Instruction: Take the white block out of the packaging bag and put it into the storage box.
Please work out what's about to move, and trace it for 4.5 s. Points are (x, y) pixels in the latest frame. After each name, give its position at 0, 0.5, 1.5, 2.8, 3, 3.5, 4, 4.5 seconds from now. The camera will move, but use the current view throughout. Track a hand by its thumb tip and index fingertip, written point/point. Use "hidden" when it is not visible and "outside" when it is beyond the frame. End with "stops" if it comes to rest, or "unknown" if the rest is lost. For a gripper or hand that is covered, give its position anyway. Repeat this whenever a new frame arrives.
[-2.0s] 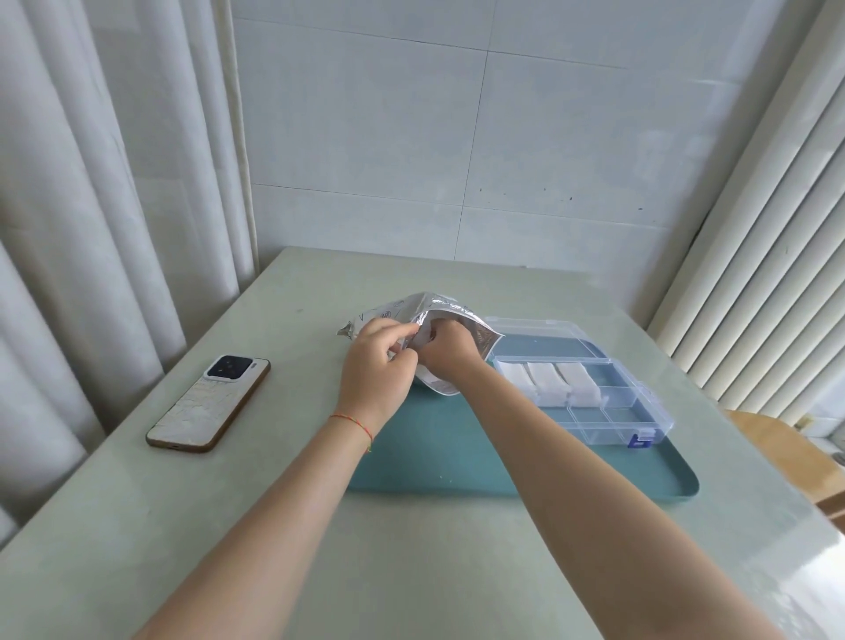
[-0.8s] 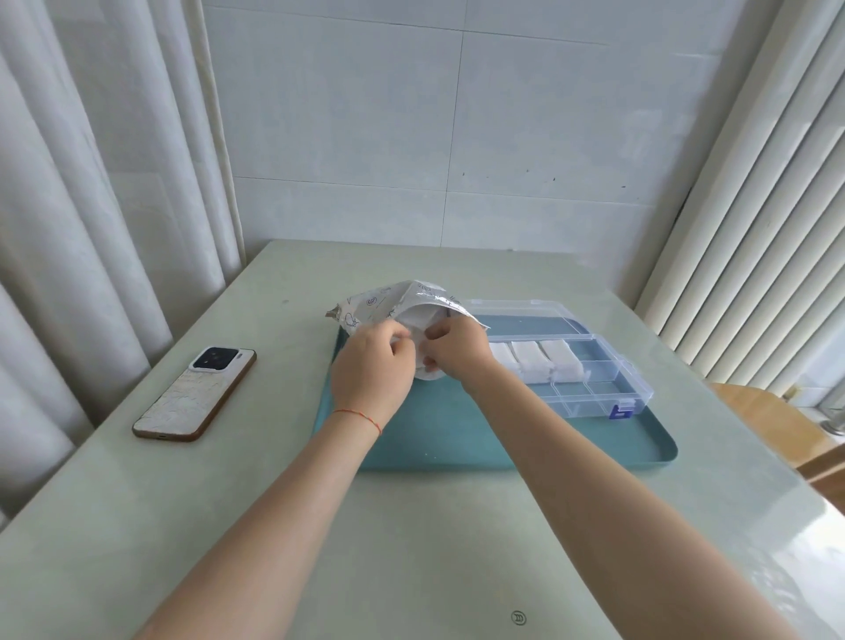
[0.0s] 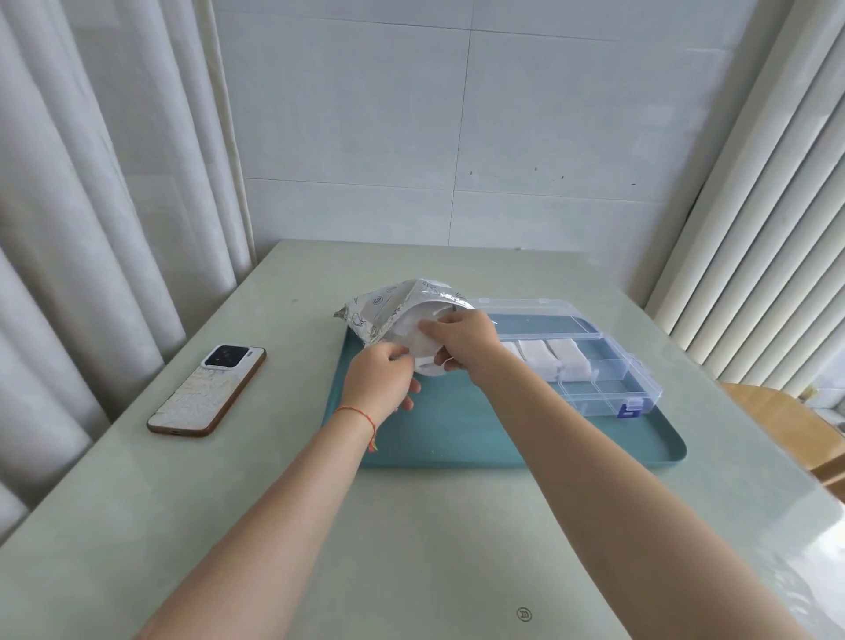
stack of white square pads: (424, 343) (445, 346) (445, 349) (486, 343) (487, 344) (500, 345) (479, 360) (426, 366)
single white square pad: hidden hidden (464, 382) (479, 397) (479, 397) (479, 397) (479, 397) (459, 394)
left hand: (403, 357)/(417, 354) (426, 337)/(431, 350) (424, 346)/(427, 352) (468, 344)/(487, 341) (475, 327)/(495, 335) (484, 336)/(497, 336) (470, 324)/(486, 342) (408, 366)/(395, 368)
right hand: (424, 326)/(436, 334) (443, 341)/(452, 349) (473, 323)/(467, 330) (497, 314)/(508, 313) (490, 315)/(504, 317) (528, 315)/(520, 290) (472, 324)/(474, 317) (473, 389)/(475, 378)

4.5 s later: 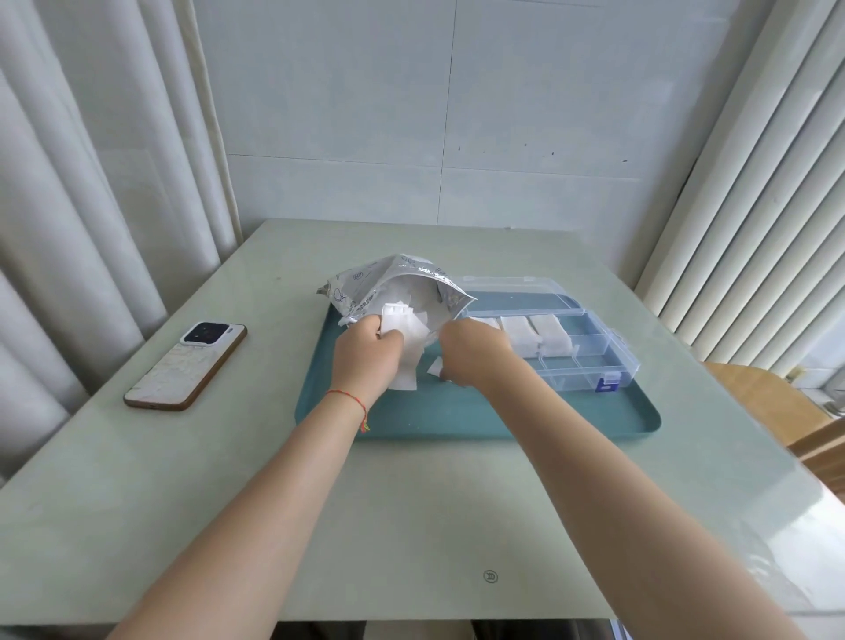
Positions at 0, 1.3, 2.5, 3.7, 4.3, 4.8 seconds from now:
stack of white square pads: (404, 340) (377, 345) (380, 347) (442, 336) (439, 340) (434, 350)
single white square pad: (437, 368) (414, 337) (419, 322) hidden hidden hidden
left hand: (386, 341)/(372, 342) (360, 337)/(352, 351) (364, 339)/(357, 352) (434, 326)/(448, 325) (425, 327)/(446, 322) (422, 337)/(438, 330)
right hand: (453, 364)/(454, 353) (410, 354)/(417, 335) (427, 326)/(418, 309) (456, 325)/(468, 343) (463, 314)/(465, 328) (490, 294)/(484, 303)

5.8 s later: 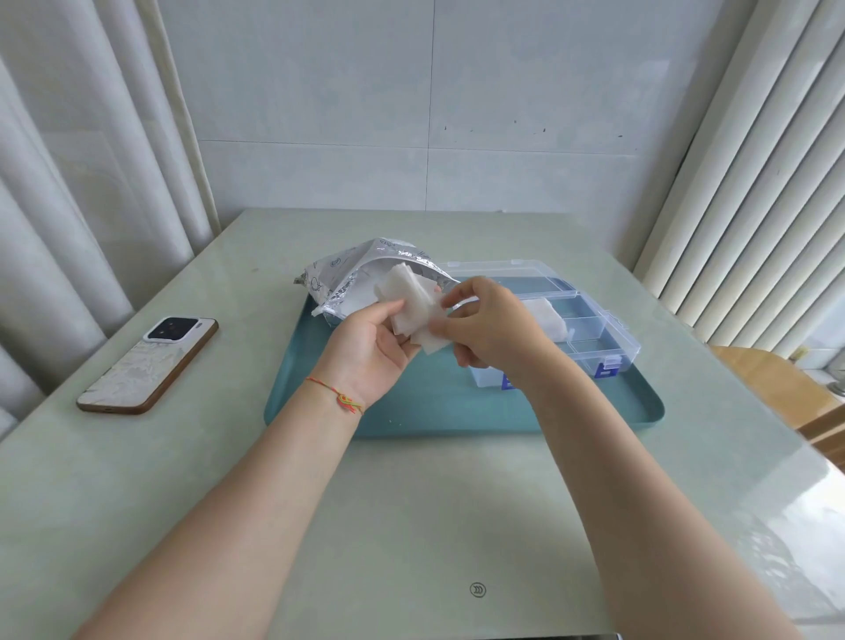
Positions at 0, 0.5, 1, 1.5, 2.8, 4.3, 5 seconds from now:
stack of white square pads: (413, 306) (414, 304) (431, 314) (433, 314) (413, 324) (402, 334) (417, 342)
left hand: (403, 305)/(428, 290) (403, 300)/(426, 285) (426, 314)/(432, 309) (435, 323)/(444, 312) (426, 286)/(443, 307) (413, 287)/(424, 307) (432, 292)/(468, 307)
right hand: (437, 321)/(449, 308) (438, 312)/(454, 316) (444, 296)/(457, 305) (444, 297)/(468, 316) (401, 340)/(426, 323) (427, 300)/(441, 308) (395, 380)/(410, 314)

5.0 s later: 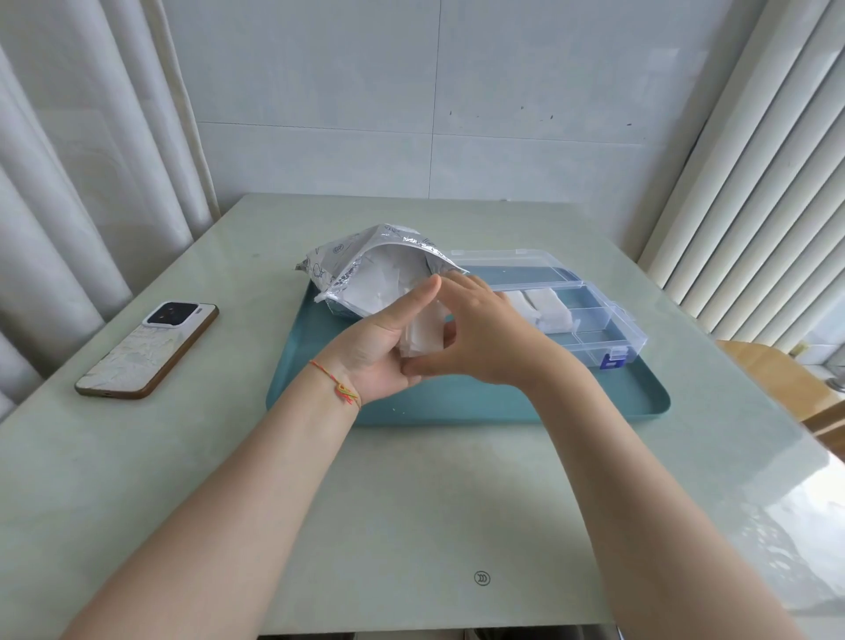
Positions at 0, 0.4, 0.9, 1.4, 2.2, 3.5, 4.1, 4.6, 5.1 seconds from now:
stack of white square pads: (422, 330) (419, 324) (417, 326) (418, 326) (480, 290) (588, 315) (588, 312) (580, 313) (580, 313)
left hand: (439, 279)/(475, 295) (423, 260)/(456, 285) (422, 260)/(458, 287) (428, 266)/(463, 288) (517, 217)/(538, 275) (594, 359)/(560, 285) (604, 341)/(564, 279) (384, 293)/(377, 298) (367, 307)/(371, 293)
right hand: (400, 367)/(415, 301) (398, 364)/(404, 260) (401, 359)/(404, 246) (406, 360)/(404, 251) (486, 269)/(485, 275) (603, 279)/(590, 284) (574, 277)/(574, 285) (430, 288)/(439, 295) (435, 300)/(423, 294)

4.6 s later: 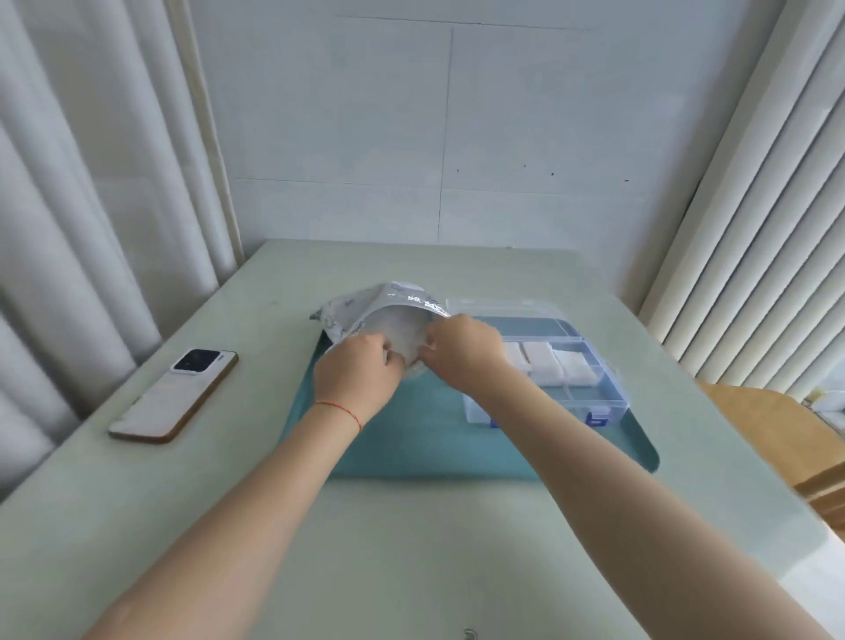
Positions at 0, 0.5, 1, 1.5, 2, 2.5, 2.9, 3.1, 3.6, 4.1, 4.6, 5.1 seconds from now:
stack of white square pads: hidden hidden hidden (411, 342) (410, 338) (405, 348) (408, 356) (406, 356) (389, 364) (378, 371) (394, 356) (428, 345)
left hand: (387, 349)/(382, 352) (372, 362)/(376, 347) (373, 365)/(383, 355) (394, 365)/(399, 367) (401, 350)/(407, 356) (393, 366)/(403, 368) (389, 367)/(406, 368) (388, 365)/(403, 367) (369, 368)/(381, 377) (360, 373)/(371, 385) (371, 376)/(375, 373) (402, 357)/(429, 352)
right hand: (430, 343)/(439, 350) (436, 353)/(425, 346) (447, 335)/(434, 332) (432, 321)/(437, 328) (429, 339)/(429, 343) (426, 345)/(430, 343) (426, 353)/(427, 353) (427, 356)/(428, 354) (413, 350)/(408, 344) (381, 330)/(394, 331) (433, 346)/(429, 344) (450, 348)/(444, 350)

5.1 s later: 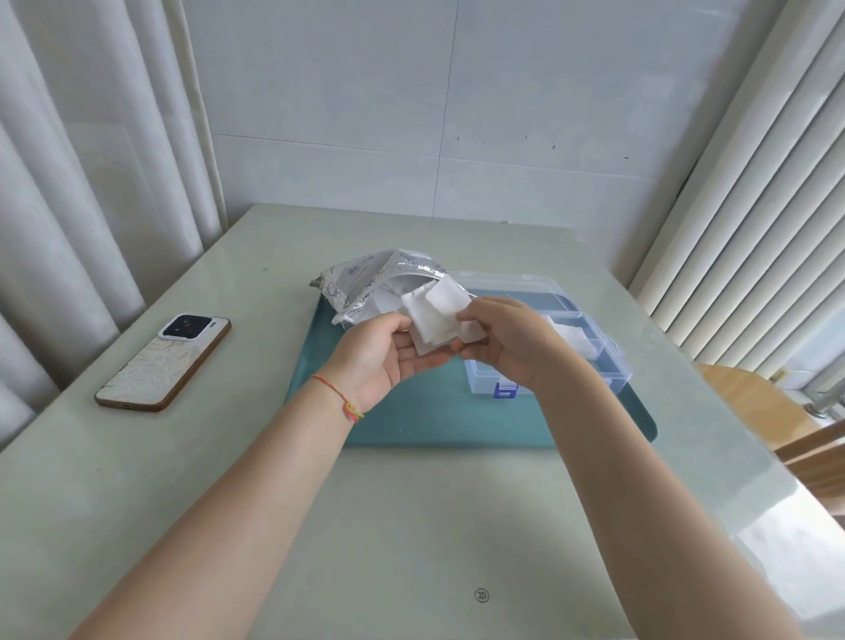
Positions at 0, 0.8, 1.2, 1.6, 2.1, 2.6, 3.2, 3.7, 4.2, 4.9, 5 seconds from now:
stack of white square pads: (437, 314) (436, 321) (432, 321) (434, 317) (430, 326) (428, 328) (428, 331) (436, 354) (421, 352) (417, 360) (418, 360)
left hand: (410, 326)/(438, 322) (414, 302)/(439, 311) (405, 310)/(429, 306) (396, 313)/(424, 311) (400, 304)/(437, 317) (400, 310)/(430, 311) (399, 293)/(443, 314) (434, 317)/(462, 333) (438, 311)/(458, 323) (431, 297)/(457, 327) (430, 299)/(461, 328)
right hand: (460, 318)/(455, 319) (460, 328)/(458, 324) (450, 328)/(457, 328) (463, 324)/(467, 320) (449, 330)/(456, 330) (454, 316)/(455, 327) (443, 328)/(453, 328) (416, 391)/(422, 312) (410, 391)/(419, 320) (408, 395)/(410, 320) (408, 393)/(410, 323)

